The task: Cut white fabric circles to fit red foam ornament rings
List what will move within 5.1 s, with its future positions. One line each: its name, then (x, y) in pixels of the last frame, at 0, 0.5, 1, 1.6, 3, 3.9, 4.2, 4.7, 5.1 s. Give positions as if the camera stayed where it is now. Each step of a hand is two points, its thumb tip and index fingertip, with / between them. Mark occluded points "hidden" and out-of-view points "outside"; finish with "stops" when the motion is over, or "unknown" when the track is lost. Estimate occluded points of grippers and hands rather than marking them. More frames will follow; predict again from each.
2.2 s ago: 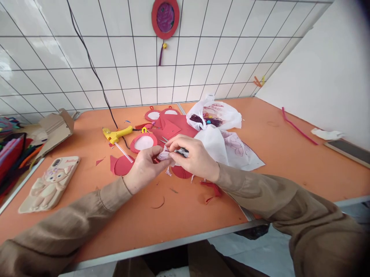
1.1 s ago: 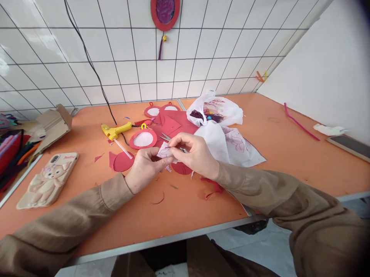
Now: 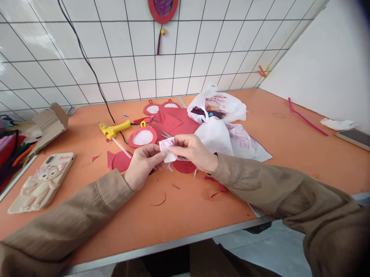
small white fabric piece with pink markings: (168, 149) (166, 151) (165, 148) (165, 150) (166, 150) (166, 156) (165, 158) (170, 161) (167, 158)
left hand: (170, 151)/(164, 156) (167, 152)/(160, 154) (165, 149)/(159, 149) (168, 153)/(164, 157) (167, 154)/(163, 154) (158, 146)/(162, 151) (168, 150)/(166, 160) (173, 154)/(168, 163) (169, 150)/(165, 161)
right hand: (167, 149)/(167, 151) (167, 151)/(169, 150) (168, 149)/(169, 146) (168, 150)/(172, 150) (169, 152)/(172, 152) (169, 155)/(168, 153) (169, 157)/(168, 156) (166, 155)/(169, 156) (166, 153)/(171, 156)

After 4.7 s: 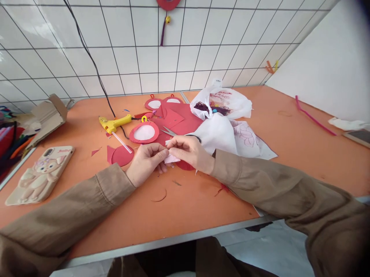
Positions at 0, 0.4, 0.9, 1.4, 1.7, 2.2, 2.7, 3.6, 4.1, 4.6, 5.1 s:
small white fabric piece with pink markings: (171, 157) (168, 153) (168, 147) (166, 147) (165, 146) (167, 146) (168, 147) (171, 155) (169, 154) (164, 148) (162, 147)
black-handled scissors: (173, 134) (173, 134) (173, 134) (173, 134) (173, 134) (173, 134) (173, 134) (173, 134) (173, 134) (180, 136) (181, 126)
left hand: (175, 149)/(169, 158) (171, 144)/(166, 156) (163, 136)/(163, 153) (162, 137)/(169, 145) (171, 147)/(164, 143) (173, 149)/(163, 151) (174, 152)/(169, 152) (174, 149)/(167, 158) (175, 150)/(170, 156) (170, 145)/(167, 151) (168, 144)/(165, 149)
right hand: (168, 150)/(170, 151) (168, 148)/(173, 151) (173, 146)/(173, 150) (172, 150)/(171, 153) (171, 149)/(170, 153) (171, 152)/(168, 142) (171, 148)/(171, 150) (169, 146)/(177, 153) (173, 142)/(177, 149) (186, 147)/(185, 142) (189, 135)/(181, 119)

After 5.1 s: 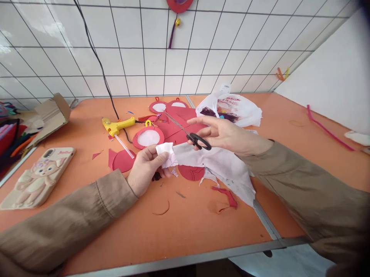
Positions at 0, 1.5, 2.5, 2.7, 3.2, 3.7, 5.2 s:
black-handled scissors: (188, 135) (180, 143) (181, 144) (184, 141) (182, 145) (198, 155) (192, 160)
left hand: (173, 152)/(169, 157) (181, 160)/(175, 165) (171, 150)/(166, 155) (174, 152)/(169, 159) (173, 152)/(169, 157) (173, 152)/(168, 160) (177, 155)/(170, 163)
right hand: (196, 143)/(187, 126) (174, 161)/(174, 147) (178, 158)/(179, 149) (176, 158)/(177, 147) (180, 160)/(180, 152) (199, 172)/(201, 165) (195, 179)/(208, 165)

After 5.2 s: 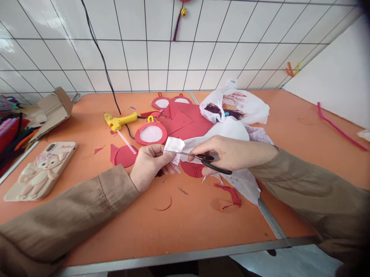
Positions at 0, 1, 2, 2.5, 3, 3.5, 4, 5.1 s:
small white fabric piece with pink markings: (173, 148) (173, 148) (172, 147) (171, 148) (172, 148) (170, 150) (173, 150) (168, 143)
black-handled scissors: (197, 156) (196, 156) (196, 154) (196, 154) (197, 155) (195, 153) (202, 157) (198, 141)
right hand: (199, 175)/(212, 162) (199, 174)/(213, 161) (199, 172)/(202, 164) (199, 169)/(196, 164) (200, 170)/(197, 166) (197, 167)/(199, 164) (199, 177)/(203, 165) (197, 162)/(201, 147)

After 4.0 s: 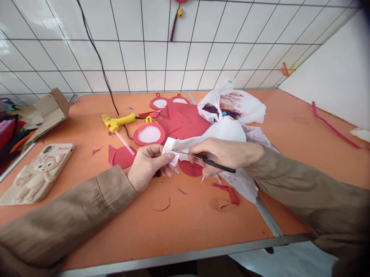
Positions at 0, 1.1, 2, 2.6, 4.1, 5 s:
small white fabric piece with pink markings: (171, 150) (166, 143) (170, 146) (172, 148) (177, 156) (176, 154)
black-handled scissors: (200, 157) (196, 141) (196, 144) (196, 147) hidden hidden
left hand: (180, 153)/(170, 161) (173, 147)/(166, 156) (177, 150)/(167, 160) (178, 153)/(168, 162) (180, 152)/(175, 165) (181, 155)/(177, 162)
right hand: (197, 177)/(201, 165) (195, 162)/(199, 147) unknown

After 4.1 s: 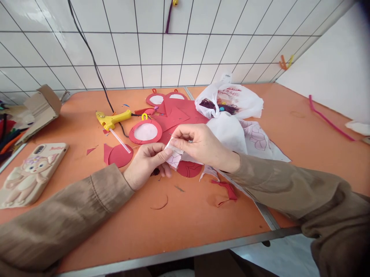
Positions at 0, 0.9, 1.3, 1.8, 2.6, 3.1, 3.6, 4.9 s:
small white fabric piece with pink markings: (173, 153) (172, 152) (172, 152) (173, 146) (165, 141) (165, 139) (165, 139) (158, 137)
black-handled scissors: hidden hidden hidden (196, 144) (198, 122) (198, 70) (191, 90) (201, 145)
left hand: (177, 149)/(172, 162) (177, 153)/(174, 160) (178, 152)/(174, 160) (177, 149)/(170, 160) (170, 144)/(166, 154) (170, 143)/(165, 153) (171, 143)/(165, 154) (165, 138)/(161, 148)
right hand: (170, 141)/(175, 147) (170, 139)/(176, 144) (171, 140)/(176, 145) (184, 132)/(187, 137) (211, 120)/(202, 124) (223, 94)/(200, 78) (217, 93)/(194, 93) (206, 160)/(194, 157)

